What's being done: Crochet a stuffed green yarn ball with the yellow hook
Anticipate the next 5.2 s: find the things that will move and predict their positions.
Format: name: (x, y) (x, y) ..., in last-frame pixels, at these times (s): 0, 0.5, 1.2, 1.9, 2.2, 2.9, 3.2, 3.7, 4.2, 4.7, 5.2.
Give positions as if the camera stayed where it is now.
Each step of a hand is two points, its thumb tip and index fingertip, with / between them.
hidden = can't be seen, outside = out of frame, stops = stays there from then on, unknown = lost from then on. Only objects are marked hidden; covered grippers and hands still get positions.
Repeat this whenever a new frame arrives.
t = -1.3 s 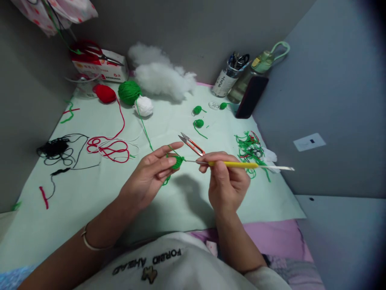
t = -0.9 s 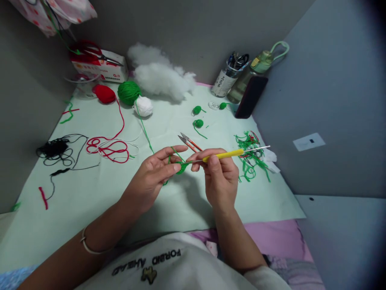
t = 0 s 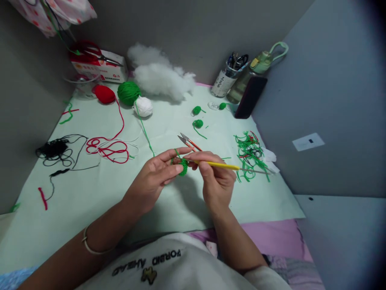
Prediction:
yellow-handled crochet hook: (222, 166) (225, 162) (222, 174) (208, 183) (227, 160) (217, 179) (232, 167) (215, 178) (222, 155) (225, 180) (234, 165)
small green crochet piece in progress: (183, 167) (179, 164) (175, 163) (177, 162) (180, 163) (176, 163) (177, 164) (181, 166) stops
left hand: (187, 164)/(190, 149) (184, 161)/(187, 144) (183, 165)/(183, 147) (186, 163)/(185, 142) (183, 161)/(187, 146) (183, 164)/(181, 146) (182, 162)/(186, 148) (184, 161)/(188, 150) (182, 163)/(185, 148) (180, 163)/(180, 150) (183, 160)/(187, 148)
right hand: (201, 161)/(191, 160) (204, 159)/(194, 159) (196, 169)/(186, 165) (188, 169)/(180, 162) (206, 158)/(197, 157) (191, 169)/(182, 166) (207, 163)/(195, 162) (196, 167)/(186, 162) (208, 155)/(197, 158) (198, 174)/(188, 167) (209, 163)/(197, 163)

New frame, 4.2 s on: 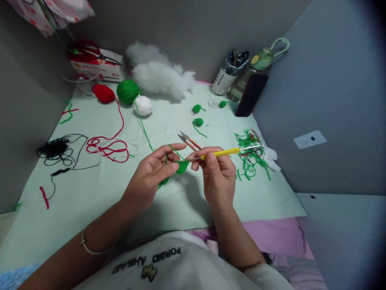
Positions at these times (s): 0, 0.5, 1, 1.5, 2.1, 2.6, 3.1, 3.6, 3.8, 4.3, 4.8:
yellow-handled crochet hook: (222, 153) (225, 178) (234, 163) (227, 169) (225, 154) (233, 165) (216, 178) (222, 152) (225, 162) (228, 160) (231, 172)
small green crochet piece in progress: (181, 166) (178, 165) (180, 164) (180, 164) (179, 164) (178, 163) (180, 165) (180, 166) (177, 165) (179, 165) (174, 162)
right hand: (208, 153)/(197, 156) (198, 172)/(188, 165) (209, 161)/(197, 161) (201, 163)/(192, 159) (209, 154)/(197, 156) (207, 162)/(196, 160) (195, 166)/(187, 161) (208, 153)/(197, 156) (203, 161)/(192, 161) (207, 159)/(194, 160) (204, 163)/(195, 159)

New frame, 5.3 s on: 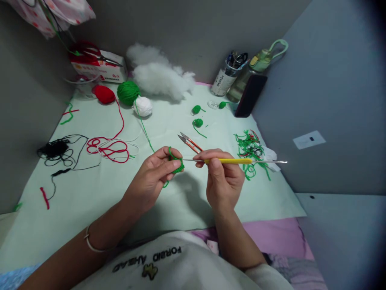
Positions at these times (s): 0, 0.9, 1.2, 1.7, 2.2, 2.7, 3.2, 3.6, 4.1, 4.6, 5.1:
yellow-handled crochet hook: (230, 161) (216, 188) (223, 174) (228, 164) (226, 162) (233, 162) (225, 156) (198, 196) (209, 184) (222, 164) (225, 163)
small green crochet piece in progress: (178, 166) (181, 166) (185, 167) (179, 165) (182, 167) (179, 163) (180, 166) (178, 166) (178, 163) (186, 167) (178, 164)
left hand: (185, 161)/(180, 159) (190, 163)/(185, 151) (190, 164)/(188, 141) (184, 163)/(182, 141) (186, 161)/(189, 144) (186, 160)/(191, 147) (183, 163)/(185, 147) (187, 163)/(189, 148) (189, 161)/(190, 142) (189, 164)/(191, 145) (182, 163)/(184, 147)
right hand: (211, 157)/(200, 160) (192, 172)/(185, 168) (199, 164)/(194, 160) (206, 162)/(194, 161) (208, 159)/(197, 160) (208, 160)/(199, 159) (210, 155)/(198, 158) (188, 171)/(179, 165) (190, 167)/(180, 162) (200, 157)/(193, 157) (203, 161)/(191, 161)

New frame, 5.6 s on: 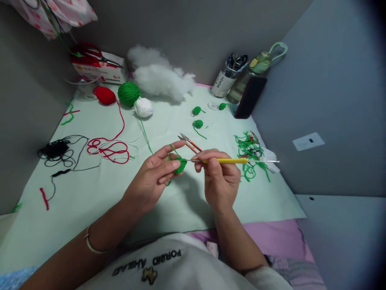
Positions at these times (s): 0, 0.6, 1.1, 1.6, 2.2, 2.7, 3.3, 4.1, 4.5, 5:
yellow-handled crochet hook: (228, 161) (225, 158) (224, 154) (233, 164) (231, 160) (231, 164) (230, 175) (221, 180) (229, 157) (216, 195)
right hand: (209, 159)/(197, 160) (207, 157)/(195, 157) (209, 154)/(199, 158) (207, 162)/(196, 160) (213, 157)/(201, 160) (212, 160)/(202, 163) (206, 167)/(197, 164) (198, 169)/(190, 163) (215, 157)/(202, 160) (197, 173)/(186, 168)

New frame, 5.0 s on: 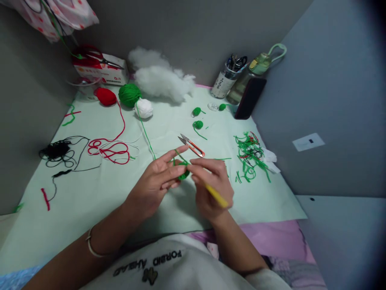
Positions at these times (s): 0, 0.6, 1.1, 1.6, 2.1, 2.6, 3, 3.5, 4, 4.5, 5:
yellow-handled crochet hook: (215, 195) (229, 175) (225, 155) (202, 192) (208, 182) (222, 161) (225, 161) (230, 165) (229, 166) (223, 154) (199, 191)
small green crochet piece in progress: (183, 170) (179, 164) (181, 166) (181, 170) (180, 166) (184, 166) (179, 166) (180, 163) (178, 163) (182, 166) (178, 166)
right hand: (196, 173)/(186, 168) (202, 166)/(194, 162) (211, 154)/(200, 156) (193, 170)/(182, 166) (191, 166)/(183, 161) (201, 157)/(193, 157) (206, 159)/(197, 159) (207, 163)/(197, 160) (204, 161)/(196, 157) (210, 154)/(199, 157) (187, 173)/(179, 166)

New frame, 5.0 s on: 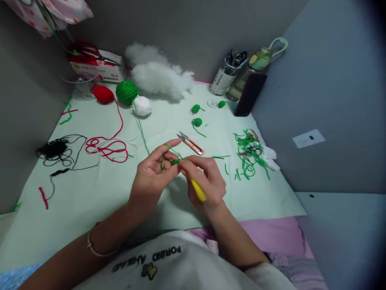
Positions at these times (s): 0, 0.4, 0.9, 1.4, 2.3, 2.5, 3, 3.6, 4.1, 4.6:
yellow-handled crochet hook: (198, 189) (222, 163) (224, 157) (220, 150) (230, 161) (221, 161) (219, 162) (224, 156) (199, 185) (221, 152)
small green crochet piece in progress: (177, 164) (185, 164) (179, 162) (180, 164) (181, 164) (180, 162) (179, 162) (176, 159) (179, 167) (181, 163)
left hand: (185, 161)/(182, 142) (187, 160)/(187, 142) (184, 158)/(186, 143) (183, 162)/(185, 147) (184, 160)/(187, 145) (189, 162)/(189, 145) (189, 162)/(193, 150) (183, 159)/(183, 141) (186, 159)/(185, 142) (184, 158)/(187, 144)
right hand: (186, 171)/(177, 164) (202, 157)/(191, 157) (205, 155)/(194, 155) (209, 148)/(199, 153) (210, 158)/(199, 157) (199, 157)/(190, 158) (203, 156)/(193, 155) (207, 154)/(198, 154) (190, 165)/(181, 160) (203, 151)/(195, 152)

